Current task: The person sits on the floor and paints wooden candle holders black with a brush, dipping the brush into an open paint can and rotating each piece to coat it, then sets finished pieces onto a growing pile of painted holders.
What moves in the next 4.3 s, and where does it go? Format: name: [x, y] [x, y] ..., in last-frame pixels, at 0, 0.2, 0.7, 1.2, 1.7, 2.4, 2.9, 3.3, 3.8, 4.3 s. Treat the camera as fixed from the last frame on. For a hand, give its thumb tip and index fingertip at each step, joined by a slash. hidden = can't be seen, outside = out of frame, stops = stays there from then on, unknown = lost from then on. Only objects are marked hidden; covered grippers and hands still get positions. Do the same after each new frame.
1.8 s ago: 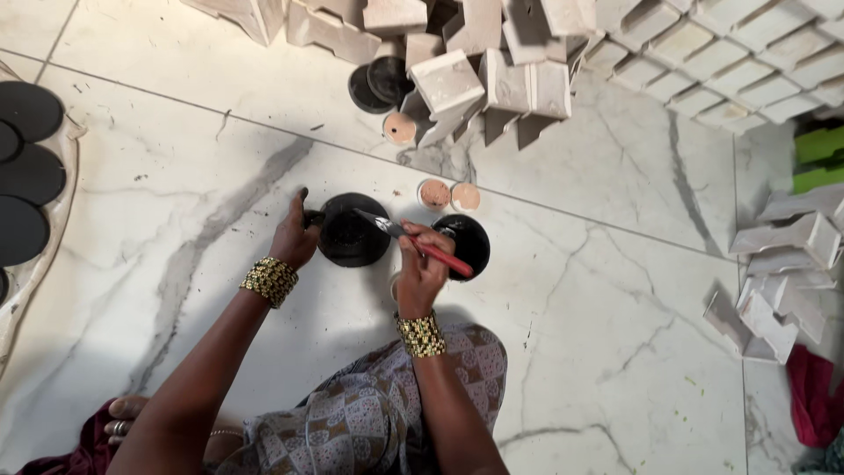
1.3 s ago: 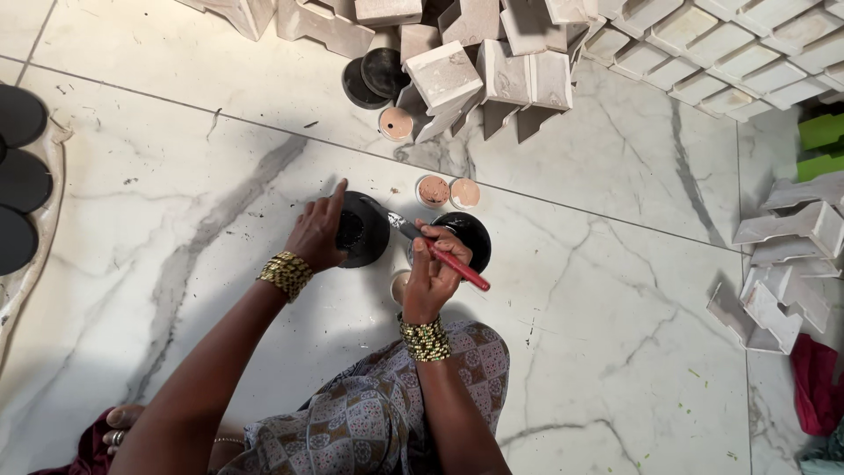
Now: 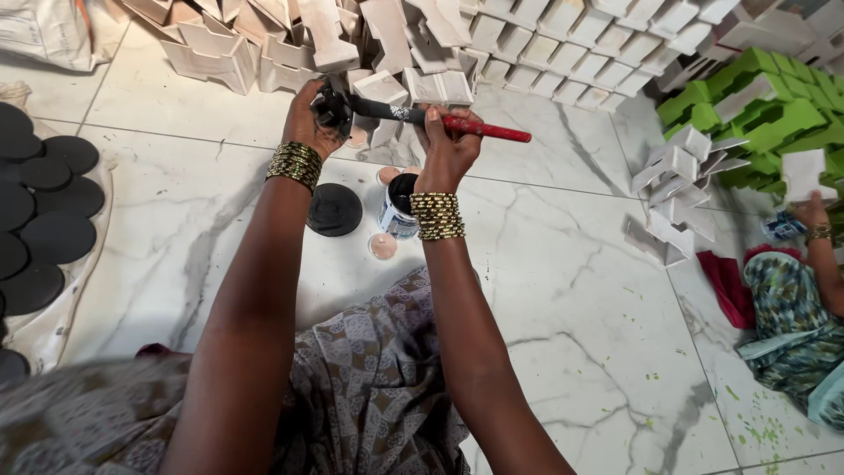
red-handled paintbrush: [435, 120] [441, 115] [317, 122] [367, 146] [368, 138] [368, 130] [330, 166] [318, 170] [317, 159] [307, 182]
small black candle holder: [331, 108] [328, 113] [221, 129] [270, 197] [295, 183] [317, 184] [242, 206] [258, 202] [263, 197] [265, 211]
black round wooden disc: [334, 210] [334, 210] [334, 210] [334, 210] [332, 210] [297, 241] stops
left hand: [319, 66]/[342, 80] [313, 71]/[343, 93] [189, 109]/[224, 115] [261, 179]/[272, 176] [287, 173]/[297, 170] [321, 173]/[314, 172] [252, 216]/[244, 193] [270, 223]/[252, 187] [271, 216]/[255, 182] [269, 230]/[257, 191]
right hand: [433, 112]/[455, 110] [436, 106]/[459, 106] [311, 113]/[332, 107] [357, 143]/[373, 137] [376, 134]/[385, 138] [377, 130]/[390, 130] [338, 163]/[352, 158] [315, 173]/[330, 165] [315, 161]/[330, 153] [298, 187]/[304, 176]

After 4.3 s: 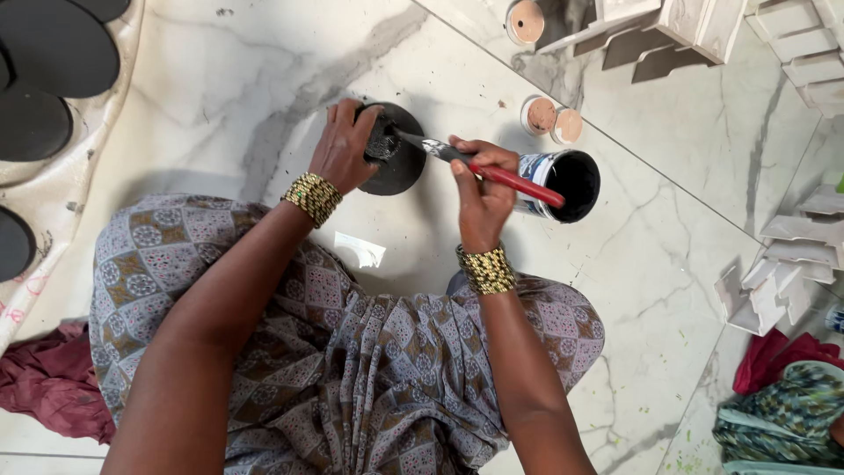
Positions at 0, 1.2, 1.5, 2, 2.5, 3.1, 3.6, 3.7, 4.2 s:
red-handled paintbrush: [475, 166] [489, 160] [477, 164] [447, 170] [483, 173] [472, 202] [452, 217] [464, 218] [475, 203]
small black candle holder: [378, 137] [375, 142] [370, 141] [368, 140] [370, 142] [372, 151] [374, 168] stops
left hand: [372, 163]/[379, 105] [355, 160]/[368, 91] [344, 150]/[355, 85] [339, 144]/[345, 75] [340, 148]/[346, 77] [348, 165]/[354, 92] [346, 182]/[354, 111] [345, 182]/[354, 112] [353, 177]/[359, 107]
right hand: [456, 163]/[476, 156] [471, 162]/[498, 158] [451, 162]/[475, 159] [429, 172]/[450, 168] [457, 176]/[478, 171] [450, 198]/[477, 193] [441, 215]/[463, 212] [446, 215]/[467, 212] [451, 204]/[470, 201]

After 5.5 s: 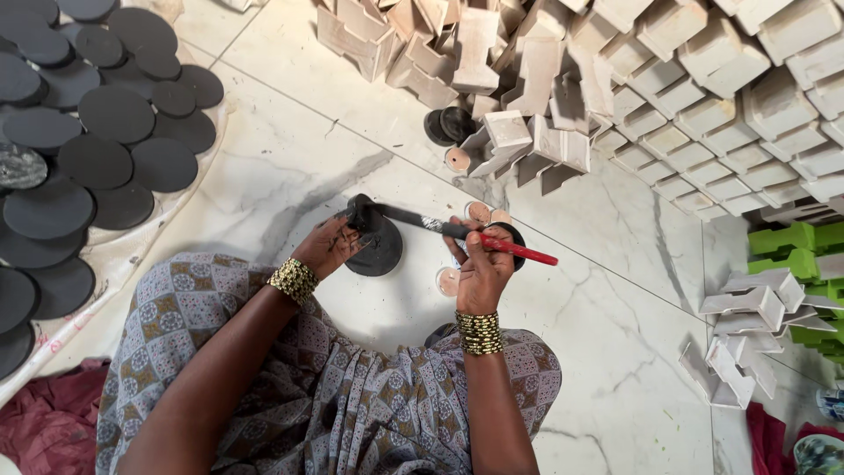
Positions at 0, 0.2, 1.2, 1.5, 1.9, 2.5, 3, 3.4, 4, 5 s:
red-handled paintbrush: [462, 232] [464, 241] [468, 213] [460, 223] [464, 232] [468, 228] [458, 234] [464, 225] [470, 226] [457, 225]
left hand: [346, 210]/[352, 216] [343, 211]/[355, 212] [363, 214]/[371, 199] [370, 241]/[366, 199] [366, 245]/[375, 201] [370, 234]/[370, 194] [349, 202]/[367, 201] [352, 208]/[362, 198] [363, 219]/[365, 195] [365, 219]/[373, 195]
right hand: [475, 237]/[488, 233] [474, 240]/[487, 235] [468, 214]/[482, 214] [453, 225]/[469, 222] [452, 232]/[470, 227] [461, 229]/[476, 225] [456, 233]/[470, 227] [468, 224]/[480, 223] [478, 225]/[489, 223] [468, 223]/[481, 223]

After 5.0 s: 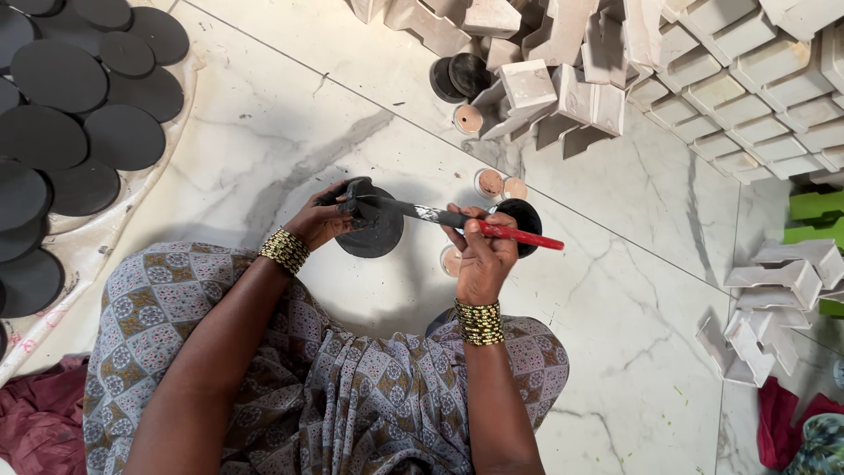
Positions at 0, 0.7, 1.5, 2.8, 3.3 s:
small black candle holder: [355, 199] [350, 185] [353, 210] [292, 156] [363, 212]
left hand: [356, 207]/[365, 175] [343, 191]/[352, 168] [356, 228]/[348, 183] [310, 166]/[300, 131] [360, 239]/[373, 184]

